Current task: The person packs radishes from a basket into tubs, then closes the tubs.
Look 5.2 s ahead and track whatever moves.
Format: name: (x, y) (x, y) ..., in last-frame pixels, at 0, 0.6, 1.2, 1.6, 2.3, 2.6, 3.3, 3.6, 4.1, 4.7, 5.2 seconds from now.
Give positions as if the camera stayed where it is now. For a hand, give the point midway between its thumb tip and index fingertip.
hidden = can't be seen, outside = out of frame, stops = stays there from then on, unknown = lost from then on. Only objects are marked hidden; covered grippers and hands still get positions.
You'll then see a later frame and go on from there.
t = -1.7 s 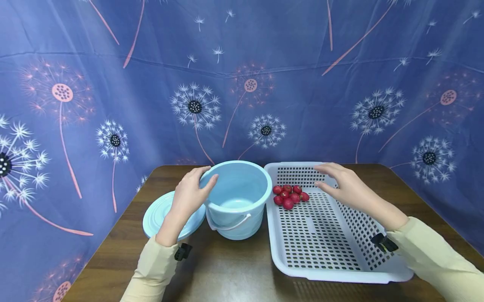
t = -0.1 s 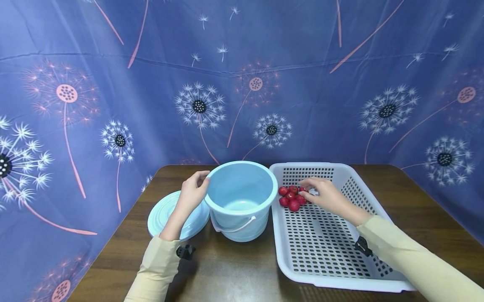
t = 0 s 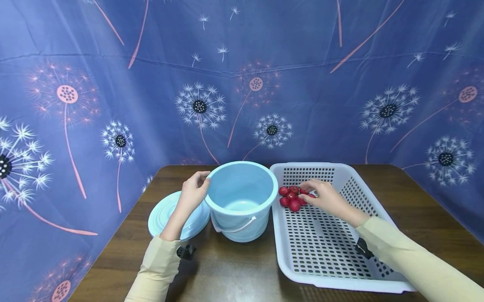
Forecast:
red radish: (295, 206) (295, 206) (295, 206) (295, 206) (295, 206) (295, 204) (299, 189) (303, 183) (306, 169) (293, 160) (280, 157)
right hand: (305, 193) (301, 202) (301, 207) (300, 208) (299, 209) (300, 206) (305, 191) (308, 184) (313, 170) (298, 162) (285, 158)

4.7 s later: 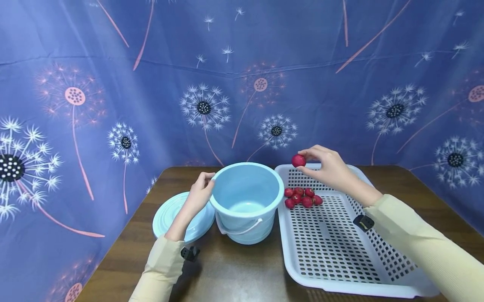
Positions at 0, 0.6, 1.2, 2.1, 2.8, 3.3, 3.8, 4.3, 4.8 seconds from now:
red radish: (299, 161) (286, 158) (266, 159) (247, 167) (234, 178) (230, 181) (230, 184) (232, 187) (234, 191)
right hand: (304, 163) (291, 159) (269, 160) (250, 167) (237, 179) (233, 183) (233, 186) (234, 190) (236, 192)

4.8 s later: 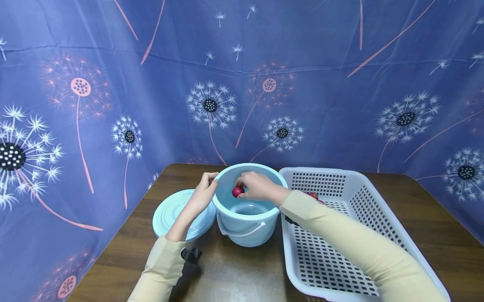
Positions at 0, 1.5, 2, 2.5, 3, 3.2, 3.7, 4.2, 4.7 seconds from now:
red radish: (238, 192) (264, 210) stops
right hand: (240, 193) (241, 192) (242, 193) (240, 194) (248, 180) (253, 178) (266, 167) (284, 164) (300, 173)

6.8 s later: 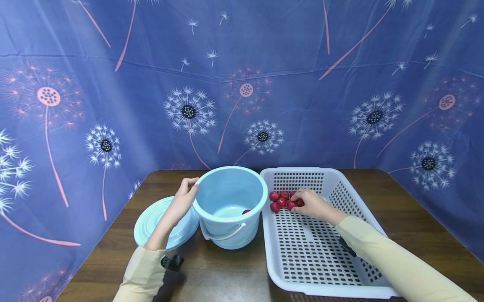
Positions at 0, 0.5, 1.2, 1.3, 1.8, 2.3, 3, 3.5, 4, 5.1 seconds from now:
red radish: (292, 206) (293, 206) (293, 206) (293, 206) (294, 201) (293, 197) (297, 182) (290, 174) (272, 172) (239, 173)
right hand: (297, 208) (297, 209) (298, 209) (298, 209) (298, 204) (297, 199) (301, 183) (295, 175) (277, 173) (243, 175)

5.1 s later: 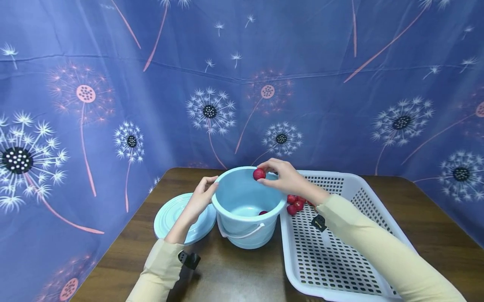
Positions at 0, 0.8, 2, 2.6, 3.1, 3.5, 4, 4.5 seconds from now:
red radish: (259, 174) (243, 183) (242, 195) (243, 195) (244, 209) stops
right hand: (262, 176) (245, 185) (244, 197) (246, 198) (246, 197) (245, 197) (244, 196) (242, 193)

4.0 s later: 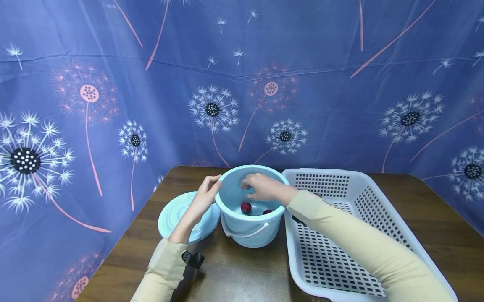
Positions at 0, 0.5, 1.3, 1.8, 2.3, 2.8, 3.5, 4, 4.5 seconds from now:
right hand: (247, 194) (246, 192) (260, 179) (279, 171) (295, 171) (306, 176) (320, 186) (325, 192) (328, 197)

